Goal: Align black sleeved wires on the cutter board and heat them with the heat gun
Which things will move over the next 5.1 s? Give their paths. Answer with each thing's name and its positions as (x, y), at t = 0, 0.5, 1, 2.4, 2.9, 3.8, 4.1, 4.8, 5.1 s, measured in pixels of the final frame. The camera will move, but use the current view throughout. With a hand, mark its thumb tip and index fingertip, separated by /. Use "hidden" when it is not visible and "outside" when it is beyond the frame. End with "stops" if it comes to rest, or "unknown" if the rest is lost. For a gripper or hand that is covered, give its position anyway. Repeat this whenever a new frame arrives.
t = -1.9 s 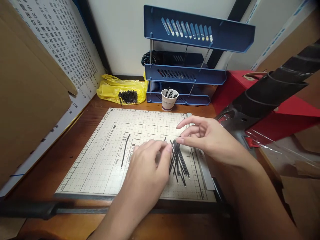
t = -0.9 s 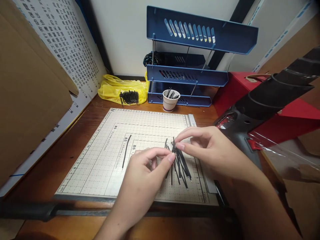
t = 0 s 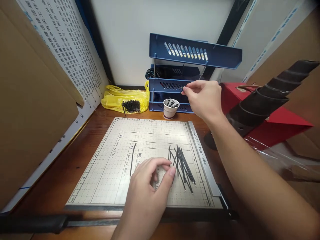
short black sleeved wire: (181, 92) (176, 98) hidden hidden hidden hidden hidden hidden hidden
left hand: (171, 168)/(171, 168) (171, 167)/(172, 172) (167, 170)/(169, 167) (187, 188)/(179, 176) (185, 186)/(179, 177) (191, 184)/(177, 175) (187, 183)/(179, 175) (183, 188)/(180, 178) (182, 182)/(180, 178)
right hand: (185, 88)/(183, 90) (180, 94)/(179, 95) (186, 133)/(184, 130) (191, 150)/(191, 160) (188, 148)/(181, 145) (187, 150)/(178, 150) (187, 151)/(176, 148) (190, 151)/(180, 147) (191, 156)/(184, 151)

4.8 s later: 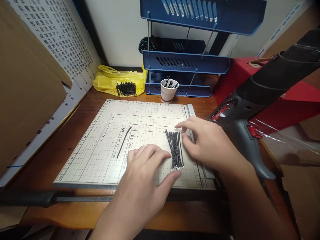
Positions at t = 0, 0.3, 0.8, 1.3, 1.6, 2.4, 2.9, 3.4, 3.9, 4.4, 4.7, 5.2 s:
left hand: (175, 170)/(172, 161) (174, 164)/(171, 160) (167, 153)/(173, 153) (170, 151)/(171, 152) (178, 163)/(171, 153) (176, 167)/(172, 151) (177, 168)/(171, 153) (176, 158)/(172, 155) (175, 154)/(171, 149) (174, 154)/(172, 149) (173, 152)/(171, 150) (172, 147)/(169, 151)
right hand: (185, 134)/(175, 130) (185, 138)/(179, 134) (184, 146)/(183, 148) (183, 137)/(177, 135) (179, 135)/(168, 131) (173, 142)/(185, 149) (179, 144)/(184, 151) (188, 144)/(191, 150) (186, 149)/(189, 156) (182, 145)/(187, 152) stops

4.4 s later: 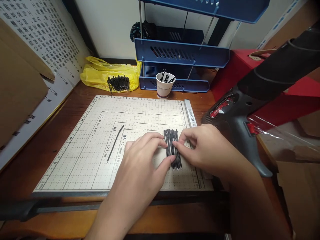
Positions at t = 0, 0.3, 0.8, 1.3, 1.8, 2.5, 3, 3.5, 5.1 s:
left hand: (170, 155)/(168, 150) (169, 153)/(168, 151) (168, 147)/(165, 152) (168, 146)/(164, 150) (167, 147)/(162, 151) (173, 150)/(163, 151) (171, 148)/(162, 153) (176, 151)/(163, 153) (169, 151)/(164, 147)
right hand: (178, 144)/(184, 152) (180, 143)/(185, 151) (178, 143)/(187, 152) (176, 144)/(186, 152) (183, 141)/(187, 145) (184, 135)/(178, 135) (186, 132)/(180, 132) (177, 140)/(186, 147) (181, 135)/(172, 132)

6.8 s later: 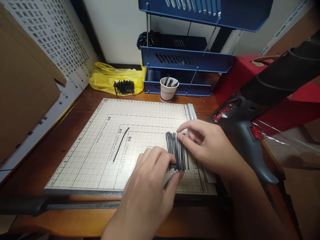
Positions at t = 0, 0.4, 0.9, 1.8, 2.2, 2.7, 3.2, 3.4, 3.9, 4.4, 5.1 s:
curved black sleeved wire: (120, 143) (120, 143) (123, 139) (122, 150) (124, 154) stops
black sleeved wire: hidden (187, 152) (130, 157) (121, 150) (136, 187) (130, 193) (138, 168) (140, 167) (141, 183) (144, 185) (147, 189)
left hand: (174, 169)/(176, 168) (126, 141)/(122, 141) (121, 140)/(121, 145) (120, 143)/(121, 147) (143, 161)/(146, 180) (143, 164)/(141, 201) (142, 163)/(147, 176) (145, 163)/(148, 182) (149, 164)/(160, 182) (154, 168)/(165, 178) (154, 168)/(159, 197)
right hand: (180, 136)/(178, 136) (185, 128)/(187, 124) (138, 134)/(139, 138) (131, 131)/(132, 127) (134, 149)/(141, 143) (141, 152)/(145, 145) (139, 166)/(144, 140) (141, 167)/(144, 142) (137, 167)/(149, 144) (140, 162)/(150, 139) (148, 146)/(157, 138)

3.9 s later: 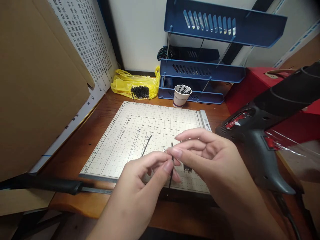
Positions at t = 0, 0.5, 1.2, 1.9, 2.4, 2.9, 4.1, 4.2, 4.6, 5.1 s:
bundle of black sleeved wires: (188, 167) (188, 167) (188, 167) (188, 167) (188, 167) (188, 167) (191, 152) stops
black sleeved wire: (171, 170) (175, 171) (177, 175) (138, 135) (141, 137) (143, 137) (140, 144) stops
left hand: (174, 158)/(182, 174) (178, 161)/(187, 171) (179, 161)/(183, 186) (140, 138)/(137, 143) (142, 138)/(139, 144) (146, 138)/(141, 142) (200, 173)/(200, 157) (198, 171)/(199, 157) (192, 166)/(196, 152) (190, 165)/(188, 144)
right hand: (167, 158)/(174, 141) (171, 153)/(174, 137) (176, 141)/(178, 137) unknown

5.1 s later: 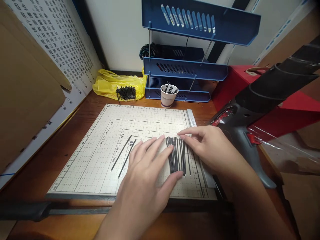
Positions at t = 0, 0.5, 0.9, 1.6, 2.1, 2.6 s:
black sleeved wire: hidden hidden hidden hidden (168, 147) (160, 153)
left hand: (175, 170)/(173, 148) (175, 171)/(173, 150) (170, 171)/(173, 151) (169, 156)/(167, 144) (167, 151)/(164, 155) (154, 159)/(153, 166)
right hand: (184, 136)/(177, 137) (190, 139)/(186, 139) (190, 141)/(184, 141) (189, 142)/(185, 142) (189, 142)/(185, 143) (182, 140)/(181, 144)

